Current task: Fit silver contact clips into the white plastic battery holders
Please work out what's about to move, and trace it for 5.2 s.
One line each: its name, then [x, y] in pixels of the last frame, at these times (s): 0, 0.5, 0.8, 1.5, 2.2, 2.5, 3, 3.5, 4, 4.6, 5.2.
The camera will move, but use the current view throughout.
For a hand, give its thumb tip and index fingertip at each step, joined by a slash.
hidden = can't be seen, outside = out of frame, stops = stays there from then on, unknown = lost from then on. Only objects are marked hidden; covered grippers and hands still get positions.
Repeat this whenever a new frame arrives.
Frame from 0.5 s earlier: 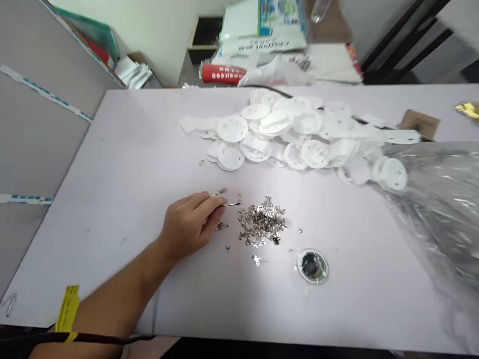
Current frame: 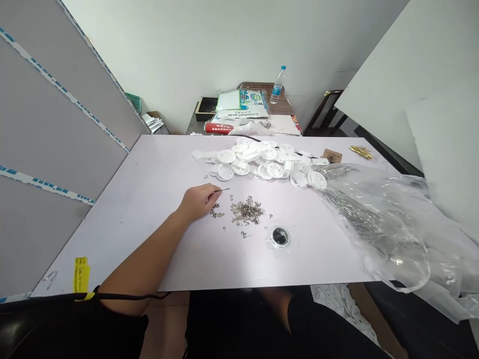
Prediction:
thin metal hand tool: [223, 189] [238, 202] [242, 201] [242, 197] [243, 203] [245, 200] [246, 199] [246, 198] [248, 193] [248, 195] [245, 197]
left hand: [218, 193]/[220, 193] [238, 205]/[241, 201] [241, 202]/[245, 202] [238, 201]/[241, 201] [244, 207]/[246, 207] [243, 205]/[244, 205] [241, 202]/[241, 202] [239, 201]/[240, 201] [240, 196]/[248, 194] [238, 196]/[244, 198] [236, 198]/[242, 197]

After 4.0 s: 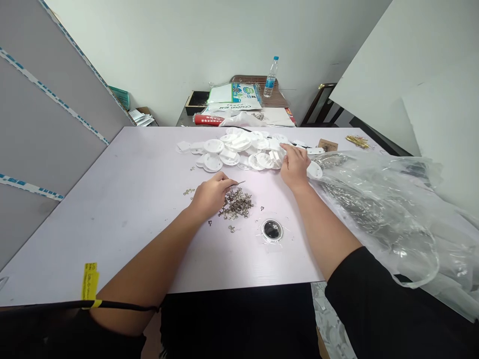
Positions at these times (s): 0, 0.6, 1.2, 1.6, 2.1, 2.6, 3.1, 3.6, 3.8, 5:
thin metal hand tool: [236, 184] [236, 188] [233, 189] [230, 186] [227, 177] [218, 176] [217, 174] [222, 177] [223, 177] [229, 184]
round white plastic battery holder: hidden hidden [276, 159] [270, 156] [279, 144] [250, 181] [246, 188] [251, 181] [256, 180] [240, 190]
round white plastic battery holder: hidden hidden [250, 164] [249, 176] [242, 189] stops
round white plastic battery holder: hidden hidden [261, 163] [262, 165] [258, 176] stops
left hand: [227, 188]/[236, 186] [225, 189]/[232, 191] [223, 190]/[229, 190] [224, 187]/[228, 186] [220, 185]/[224, 186] [223, 181]/[227, 181] [224, 180]/[226, 183] [230, 179]/[228, 185] [231, 180]/[228, 187] [230, 187]/[227, 189]
right hand: [287, 159]/[280, 146] [278, 161]/[275, 155] [271, 163]/[275, 154] [268, 160]/[272, 151] [288, 140]/[285, 136] [248, 179]/[251, 169] [243, 187]/[244, 182] [249, 179]/[253, 173] [252, 178]/[256, 169] [241, 190]/[237, 181]

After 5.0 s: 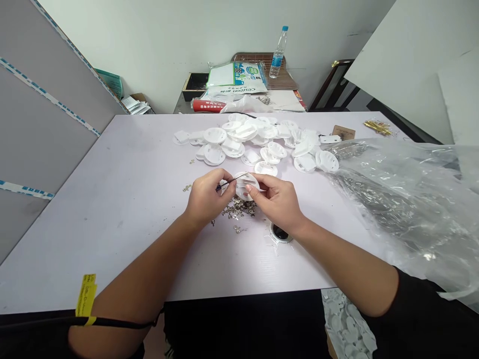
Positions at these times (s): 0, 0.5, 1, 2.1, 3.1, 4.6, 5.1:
thin metal hand tool: [233, 179] [232, 176] [249, 191] [262, 206] stops
round white plastic battery holder: [246, 186] [247, 187] [275, 202] [278, 214] stops
left hand: [234, 183]/[231, 185] [239, 181]/[234, 180] [244, 196]/[246, 197] [243, 211]/[262, 208] [247, 209]/[260, 208] [253, 209]/[264, 206] [251, 208]/[263, 205]
right hand: [248, 187]/[243, 176] [247, 192]/[243, 176] [262, 219]/[263, 189] [272, 221]/[274, 207] stops

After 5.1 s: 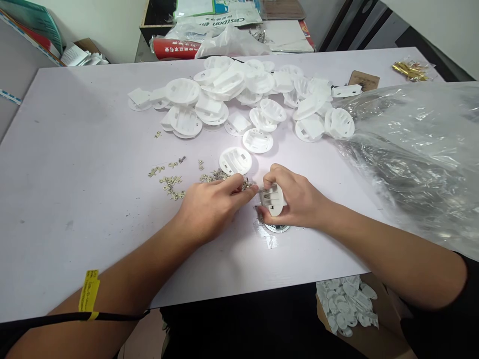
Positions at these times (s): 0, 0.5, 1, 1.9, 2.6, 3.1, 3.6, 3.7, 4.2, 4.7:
thin metal hand tool: [254, 189] [254, 189] [240, 178] [197, 162] [194, 175] hidden hidden hidden [205, 168] [230, 183]
round white plastic battery holder: [273, 198] [272, 199] [294, 167] [233, 162] [234, 163] [255, 149] [252, 150] [251, 150] [274, 167] [253, 196]
left hand: [237, 195]/[254, 189] [238, 193]/[249, 194] [244, 186]/[254, 173] [218, 181]/[213, 175] [224, 185]/[207, 183] [208, 210]/[209, 202] [208, 205]/[210, 209] [207, 203]/[209, 210] [219, 181]/[210, 182] [237, 192]/[235, 186]
right hand: [263, 207]/[269, 190] [262, 207]/[266, 191] [271, 189]/[285, 161] [242, 163]/[237, 175] [244, 167]/[228, 170] [252, 152]/[251, 143] [248, 156]/[251, 142] [247, 157]/[250, 143] [270, 181]/[269, 161] [251, 219]/[249, 190]

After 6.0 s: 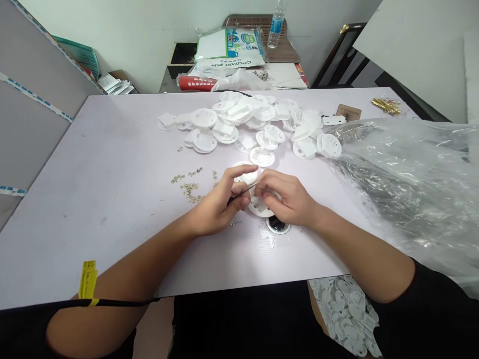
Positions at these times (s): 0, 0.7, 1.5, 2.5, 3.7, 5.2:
thin metal hand tool: [245, 189] [241, 188] [238, 183] [241, 184] [241, 185] [259, 201]
round white plastic battery holder: [261, 202] [262, 202] [263, 197] [264, 192] [267, 194] [270, 204]
left hand: [248, 199]/[256, 170] [256, 205]/[250, 161] [255, 196]/[249, 194] [255, 198]/[245, 204] [255, 200]/[248, 194] [243, 207]/[262, 205]
right hand: [265, 196]/[257, 197] [254, 204]/[251, 201] [255, 193]/[259, 191] [247, 213]/[252, 176] [244, 215]/[259, 183] [260, 211]/[270, 200]

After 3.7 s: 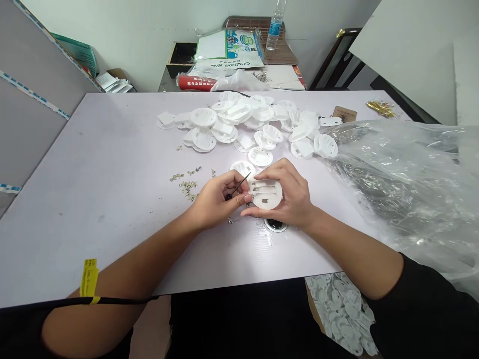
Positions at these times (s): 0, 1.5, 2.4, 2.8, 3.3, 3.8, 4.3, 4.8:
thin metal hand tool: [240, 183] [257, 200] [254, 199] [254, 200] [257, 199] [255, 199] [240, 188] [226, 177]
round white plastic battery holder: [266, 192] [268, 202] [270, 202] [269, 203] [269, 203] [270, 194] [259, 187] [255, 187]
left hand: [254, 198]/[246, 193] [242, 206]/[260, 203] [236, 204]/[257, 202] [237, 205]/[256, 203] [236, 206]/[254, 204] [244, 202]/[256, 198] [256, 195]/[249, 192] [246, 193]/[239, 193]
right hand: [242, 213]/[257, 181] [258, 209]/[268, 198] [261, 203]/[272, 198] [259, 203]/[269, 199] [257, 205]/[269, 200] [258, 204]/[275, 192] [266, 172]/[258, 184] [260, 181]/[260, 200]

